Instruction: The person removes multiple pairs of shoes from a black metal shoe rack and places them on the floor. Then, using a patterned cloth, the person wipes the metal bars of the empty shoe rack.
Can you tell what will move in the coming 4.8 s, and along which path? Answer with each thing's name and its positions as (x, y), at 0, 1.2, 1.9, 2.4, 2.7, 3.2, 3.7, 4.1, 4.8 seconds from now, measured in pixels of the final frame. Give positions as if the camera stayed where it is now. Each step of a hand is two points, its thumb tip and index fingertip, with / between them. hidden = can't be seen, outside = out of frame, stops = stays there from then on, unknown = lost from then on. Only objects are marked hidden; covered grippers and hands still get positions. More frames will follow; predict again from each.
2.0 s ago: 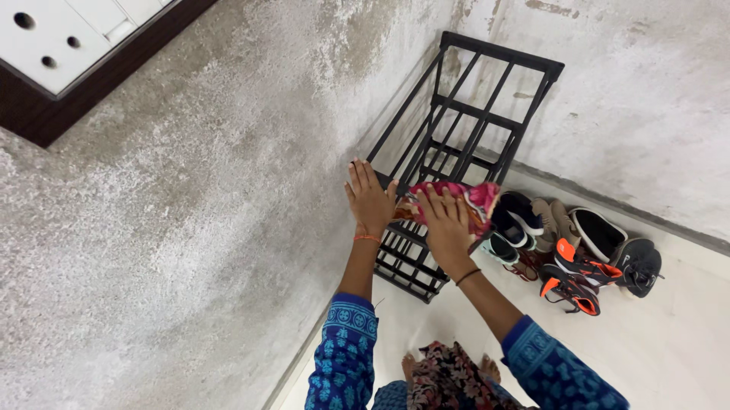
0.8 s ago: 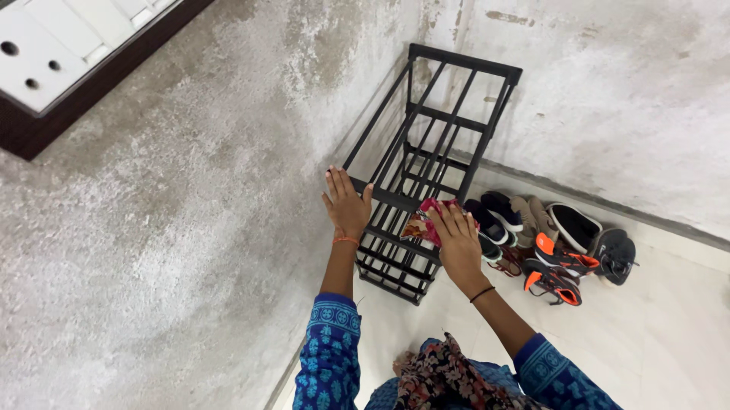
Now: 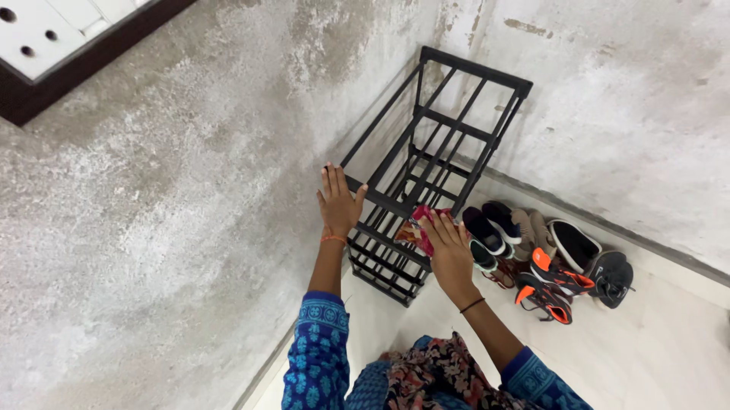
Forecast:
pink patterned cloth: (422, 229) (394, 187) (404, 202) (372, 179) (396, 191) (444, 218) (452, 222) (458, 209) (457, 214)
left hand: (367, 187)/(339, 168) (359, 175)/(351, 163) (335, 186)/(338, 160) (343, 175)/(341, 158) (348, 174)/(346, 167) (402, 183)/(385, 165) (435, 193)/(419, 183) (434, 192)/(419, 187) (433, 192)/(418, 189)
right hand: (442, 246)/(425, 218) (385, 208)/(369, 182) (402, 220)/(384, 195) (354, 193)/(345, 166) (390, 213)/(379, 186) (469, 214)/(456, 192) (458, 221)/(467, 204) (468, 198)/(477, 183) (458, 214)/(469, 194)

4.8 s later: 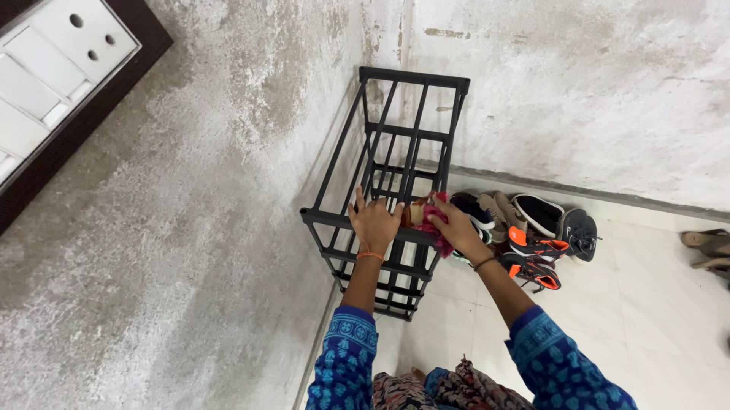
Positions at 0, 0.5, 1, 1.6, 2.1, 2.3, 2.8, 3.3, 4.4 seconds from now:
pink patterned cloth: (429, 218) (430, 213) (435, 208) (431, 206) (426, 208) (425, 206) (385, 214) (387, 219) (348, 205)
left hand: (400, 204)/(383, 205) (399, 205)/(382, 206) (400, 203)/(384, 205) (400, 201)/(383, 203) (392, 197)/(381, 197) (407, 203)/(402, 194) (361, 205)/(357, 191) (404, 237)/(402, 214) (362, 210)/(335, 206)
right hand: (431, 218)/(434, 195) (436, 199)/(437, 189) (436, 211)/(435, 207) (420, 232)/(417, 224) (423, 221)/(418, 213) (421, 214)/(418, 205) (415, 221)/(415, 209) (412, 224)/(413, 216) (407, 224)/(410, 220)

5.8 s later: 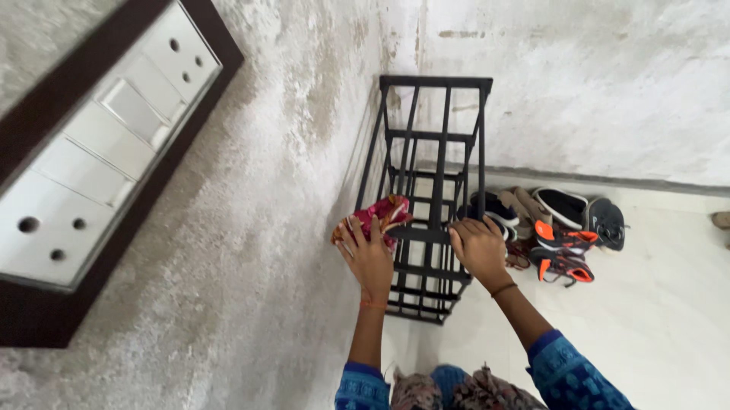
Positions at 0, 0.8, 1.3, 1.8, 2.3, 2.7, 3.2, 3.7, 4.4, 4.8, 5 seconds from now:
pink patterned cloth: (376, 221) (376, 232) (370, 239) (376, 235) (383, 238) (395, 228) (374, 225) (404, 230) (406, 229) (388, 236) (381, 229)
left hand: (381, 241)/(374, 218) (366, 242)/(363, 223) (365, 245)/(363, 233) (371, 245)/(367, 232) (383, 242)/(378, 229) (410, 250)/(408, 226) (412, 249)/(391, 220) (425, 261)/(411, 230) (432, 264)/(413, 228) (403, 246)/(382, 218) (395, 239)/(370, 213)
right hand: (452, 231)/(453, 230) (450, 239)/(451, 237) (446, 239)/(449, 235) (444, 238)/(447, 231) (448, 240)/(450, 231) (449, 246)/(458, 226) (450, 254)/(458, 224) stops

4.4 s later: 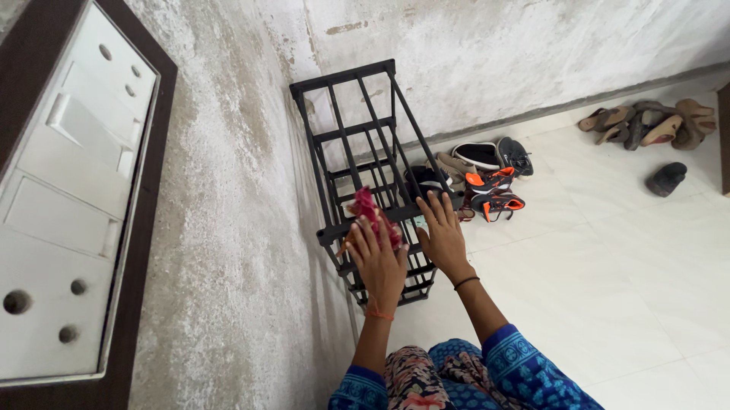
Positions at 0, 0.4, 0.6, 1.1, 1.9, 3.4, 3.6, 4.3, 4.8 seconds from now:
pink patterned cloth: (371, 220) (355, 232) (347, 228) (376, 223) (377, 221) (349, 228) (364, 227) (356, 230) (378, 219)
left hand: (405, 243)/(376, 216) (373, 237)/(344, 218) (363, 232)/(330, 216) (400, 239)/(377, 214) (408, 241)/(380, 218) (376, 239)/(339, 224) (395, 238)/(357, 220) (381, 238)/(344, 222) (419, 242)/(382, 219)

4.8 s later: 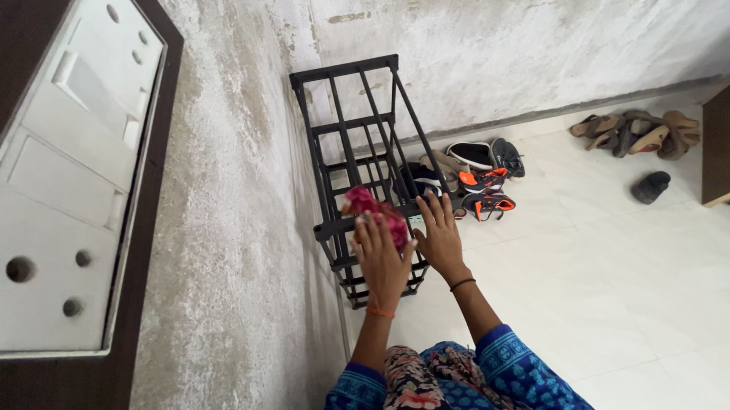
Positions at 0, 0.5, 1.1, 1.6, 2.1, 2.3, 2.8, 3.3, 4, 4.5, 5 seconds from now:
pink patterned cloth: (374, 214) (359, 215) (371, 219) (335, 221) (368, 222) (350, 222) (355, 226) (349, 226) (371, 222) (356, 226) (362, 228)
left hand: (415, 238)/(378, 214) (387, 232)/(352, 215) (408, 247)/(373, 219) (363, 241)/(320, 226) (396, 250)/(364, 224) (378, 241)/(339, 222) (383, 245)/(348, 224) (375, 242)/(337, 223) (406, 250)/(371, 221) (387, 241)/(347, 221) (384, 242)/(345, 222)

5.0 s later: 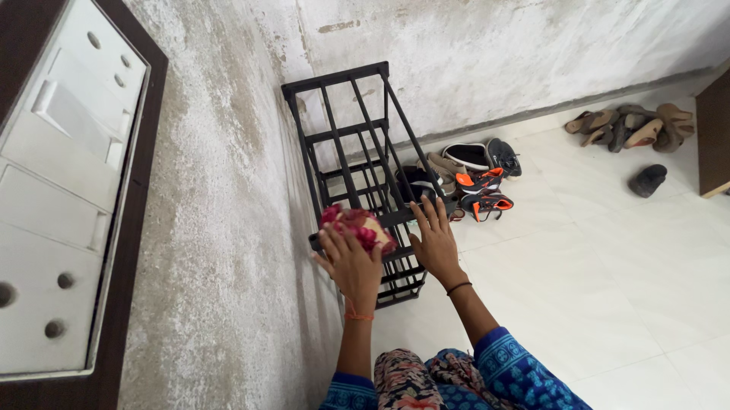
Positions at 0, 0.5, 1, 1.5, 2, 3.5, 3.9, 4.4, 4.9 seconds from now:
pink patterned cloth: (356, 230) (363, 224) (347, 229) (354, 231) (348, 230) (363, 222) (352, 233) (362, 225) (374, 213)
left hand: (378, 243)/(339, 224) (406, 257)/(366, 222) (374, 245)/(332, 225) (384, 248)/(346, 225) (370, 247)/(332, 228) (397, 256)/(371, 228) (368, 250)/(338, 230) (394, 252)/(366, 228) (406, 248)/(384, 220)

